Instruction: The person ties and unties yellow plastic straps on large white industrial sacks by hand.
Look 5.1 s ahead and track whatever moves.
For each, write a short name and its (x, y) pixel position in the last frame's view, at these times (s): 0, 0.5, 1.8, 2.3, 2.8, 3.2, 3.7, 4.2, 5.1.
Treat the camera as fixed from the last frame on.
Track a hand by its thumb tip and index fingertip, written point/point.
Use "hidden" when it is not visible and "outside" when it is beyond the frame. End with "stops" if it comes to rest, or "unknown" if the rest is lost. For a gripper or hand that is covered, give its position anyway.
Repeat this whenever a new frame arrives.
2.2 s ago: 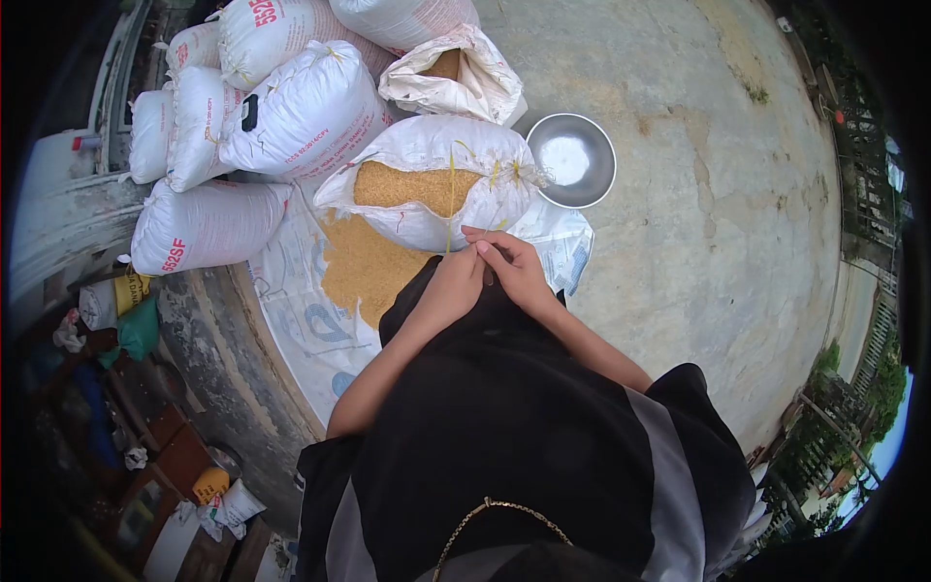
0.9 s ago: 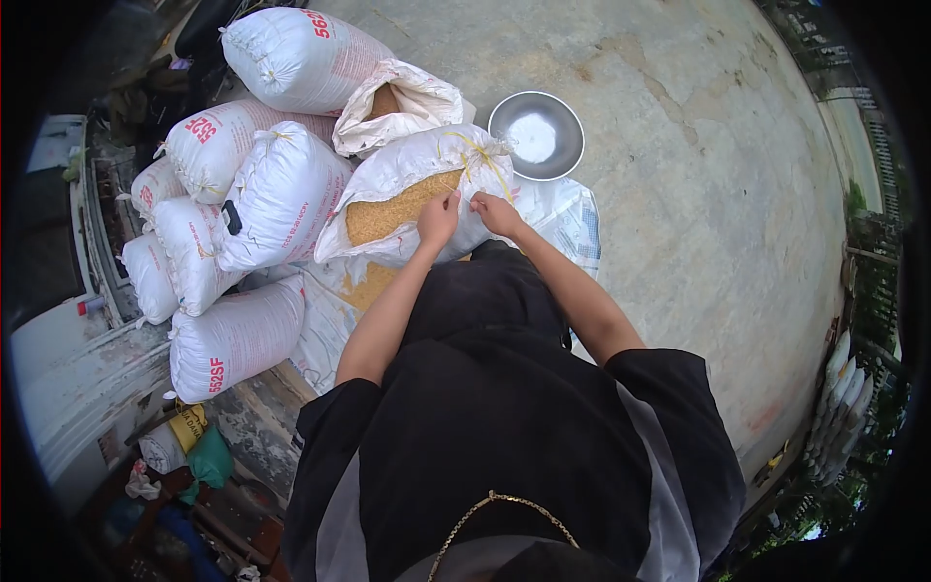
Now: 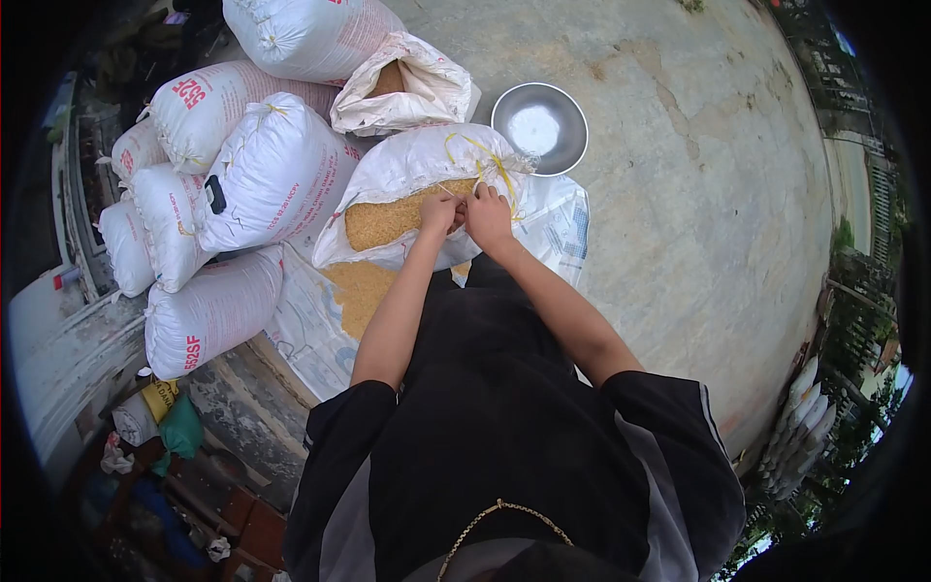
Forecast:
yellow plastic strap: (487, 164) (487, 164) (487, 165) (488, 165) (488, 164) (488, 162) (489, 163) (486, 168) (451, 183)
long metal sewing needle: (452, 192) hidden (444, 175) hidden hidden hidden hidden hidden hidden
left hand: (461, 195)/(464, 206) (428, 171)/(434, 187) (422, 171)/(422, 180) (420, 169)/(420, 179) (421, 174)/(421, 181) (422, 175)/(425, 178) (422, 174)/(428, 178) (427, 163)/(428, 177) (420, 175)/(415, 174)
right hand: (469, 210)/(472, 203) (453, 197)/(458, 193) (455, 189)/(454, 186) (459, 196)/(460, 194) (452, 189)/(452, 186) (449, 184)/(450, 182) (448, 182)/(450, 181) (440, 174)/(440, 171) (468, 175)/(475, 173)

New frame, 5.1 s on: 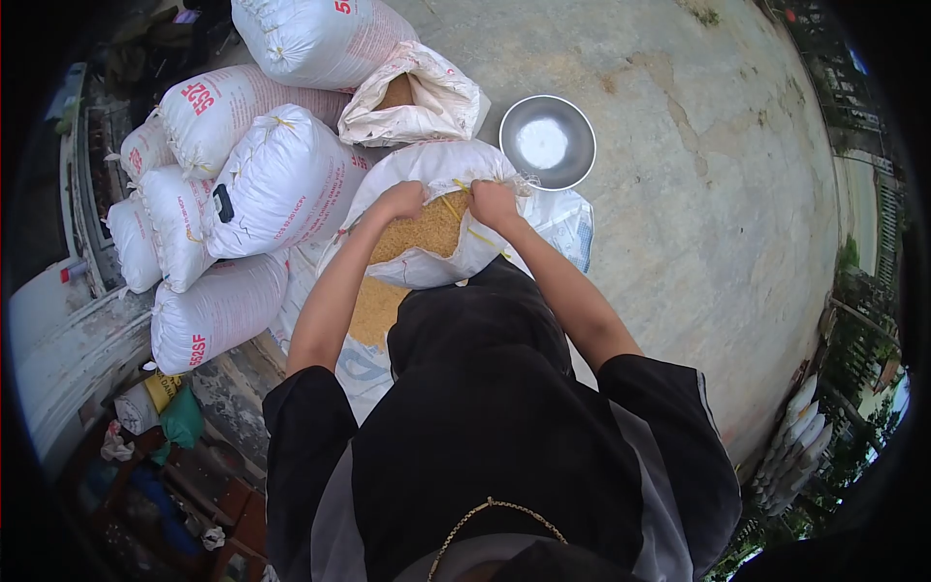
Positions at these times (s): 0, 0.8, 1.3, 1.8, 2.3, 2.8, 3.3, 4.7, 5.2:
white woven sack of rice grain: (433, 214) (426, 216) (423, 214) (417, 215) (412, 205) (414, 240) (414, 240) (419, 213) (414, 206)
yellow plastic strap: (454, 204) (407, 186) (398, 197) (387, 180) (304, 169) (477, 195) (472, 208) (458, 206) (467, 195)
long metal sewing needle: hidden hidden hidden hidden hidden (462, 211) (534, 155) hidden hidden
left hand: (423, 194)/(419, 192) (372, 190)/(373, 193) (373, 216)/(372, 217) (346, 190)/(346, 192) (301, 204)/(314, 205) (459, 226)/(466, 214) (474, 211)/(430, 182) (436, 241)/(430, 243) (432, 234)/(424, 236)
right hand: (471, 197)/(477, 195) (456, 208)/(463, 212) (452, 195)/(459, 198) (456, 203)/(465, 205) (453, 190)/(458, 192) (460, 238)/(459, 228) (518, 173)/(517, 175) (480, 250)/(482, 246) (471, 253)/(473, 249)

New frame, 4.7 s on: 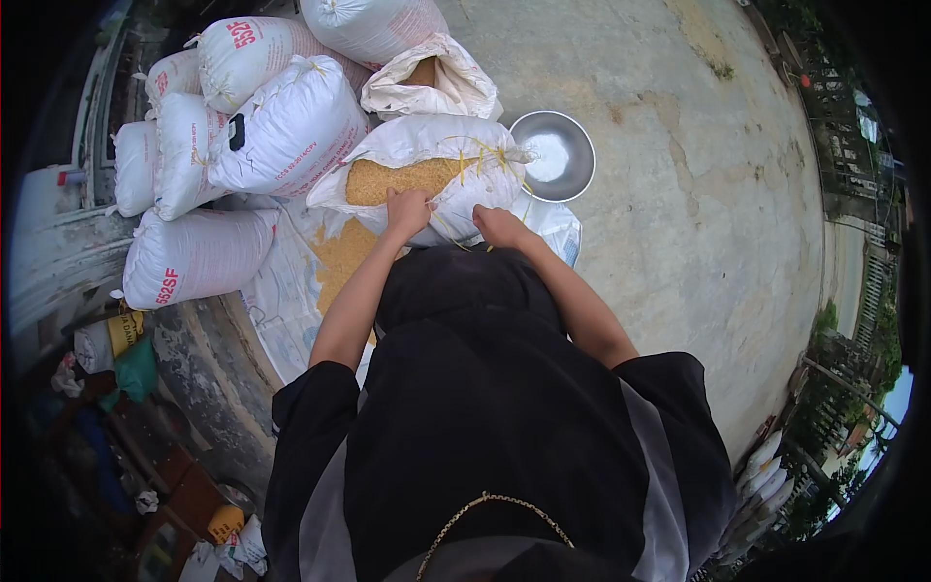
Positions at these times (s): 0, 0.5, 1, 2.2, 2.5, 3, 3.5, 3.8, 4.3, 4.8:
left hand: (435, 204)/(429, 206) (433, 196)/(424, 198) (442, 201)/(427, 202) (414, 157)/(421, 164) (409, 158)/(414, 163) (410, 161)/(415, 168) (409, 162)/(413, 169) (408, 164)/(413, 171) (410, 161)/(403, 174) (421, 144)/(408, 145)
right hand: (477, 220)/(479, 218) (467, 221)/(469, 220) (454, 210)/(456, 210) (443, 198)/(449, 202) (442, 183)/(446, 187) (429, 162)/(431, 165) (431, 180)/(433, 184) (428, 175)/(431, 177) (431, 169)/(430, 168) (427, 166)/(432, 157)

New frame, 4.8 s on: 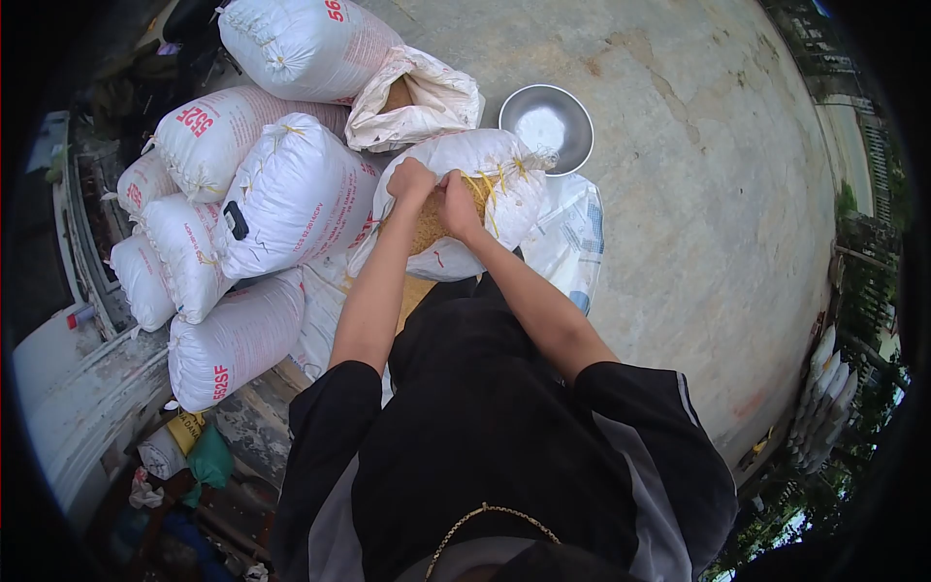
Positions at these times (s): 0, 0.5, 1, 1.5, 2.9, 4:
white woven sack of rice grain: (458, 201) (462, 202) (457, 202) (452, 206) (455, 208) (446, 220)
yellow plastic strap: (477, 189) (465, 183) (464, 181) (443, 178) (431, 193) (407, 230)
left hand: (429, 171)/(416, 177) (420, 160)/(417, 172) (403, 138)/(409, 150) (374, 121)/(383, 131) (409, 196)/(406, 197) (434, 236)/(430, 239)
right hand: (444, 193)/(447, 183) (464, 193)/(478, 183) (471, 197)/(479, 199) (477, 217)/(480, 217) (464, 208)/(473, 208) (512, 161)/(523, 156)

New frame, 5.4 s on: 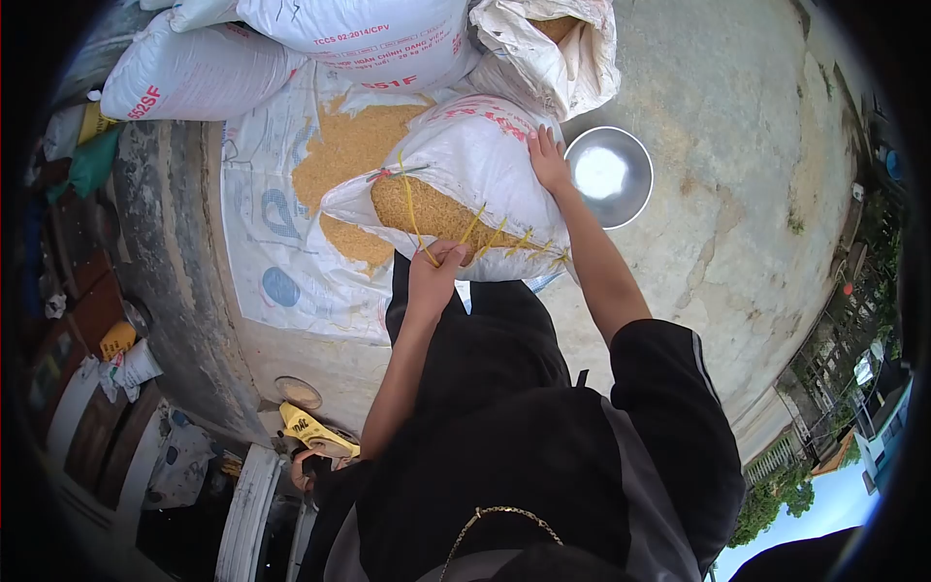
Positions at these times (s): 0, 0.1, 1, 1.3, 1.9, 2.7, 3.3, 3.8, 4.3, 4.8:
white woven sack of rice grain: (451, 189) (455, 186) (502, 142) (518, 140) (508, 136) (511, 153) (470, 159) (466, 151) (472, 168) (472, 168)
yellow plastic strap: (417, 226) (413, 222) (436, 147) (498, 152) (456, 152) (450, 135) (441, 91) (409, 89) (497, 215) (527, 245)
long metal sewing needle: hidden hidden (405, 119) (428, 120) (369, 132) (350, 80) (374, 49) (345, 23) (470, 249) (575, 254)
left hand: (459, 251)/(461, 251) (452, 241)/(455, 240) (488, 166)/(487, 168) (496, 162)/(496, 165) (438, 162)/(436, 165) (424, 124)/(421, 127) (416, 57)/(416, 54) (389, 74)/(384, 78) (480, 264)/(478, 220) (497, 286)/(512, 245)

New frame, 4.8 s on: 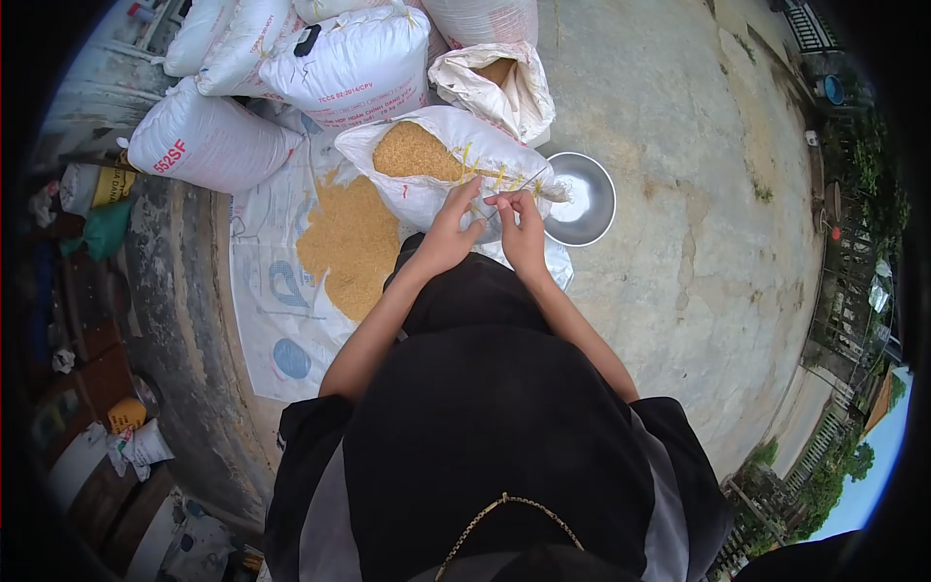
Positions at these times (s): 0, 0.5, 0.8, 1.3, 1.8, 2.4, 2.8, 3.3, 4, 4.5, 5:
yellow plastic strap: (495, 182) (471, 213) (463, 193) (461, 198) (464, 193) (454, 194) (456, 192) (470, 179) stops
long metal sewing needle: (531, 179) hidden hidden hidden hidden hidden (429, 195) hidden hidden hidden hidden
left hand: (480, 219)/(482, 179) (429, 189)/(424, 184) (428, 180)/(424, 174) (430, 178)/(423, 173) (430, 177)/(420, 172) (429, 175)/(417, 171) (432, 185)/(420, 182) (436, 147)/(435, 156) (427, 135)/(425, 146) stops
right hand: (496, 202)/(497, 203) (458, 234)/(459, 233) (450, 228)/(454, 229) (444, 226)/(446, 227) (449, 222)/(448, 223) (435, 222)/(431, 222) (431, 210)/(426, 211) (436, 195)/(440, 198) (428, 176)/(430, 183) (435, 176)/(436, 181) (439, 177)/(443, 183)

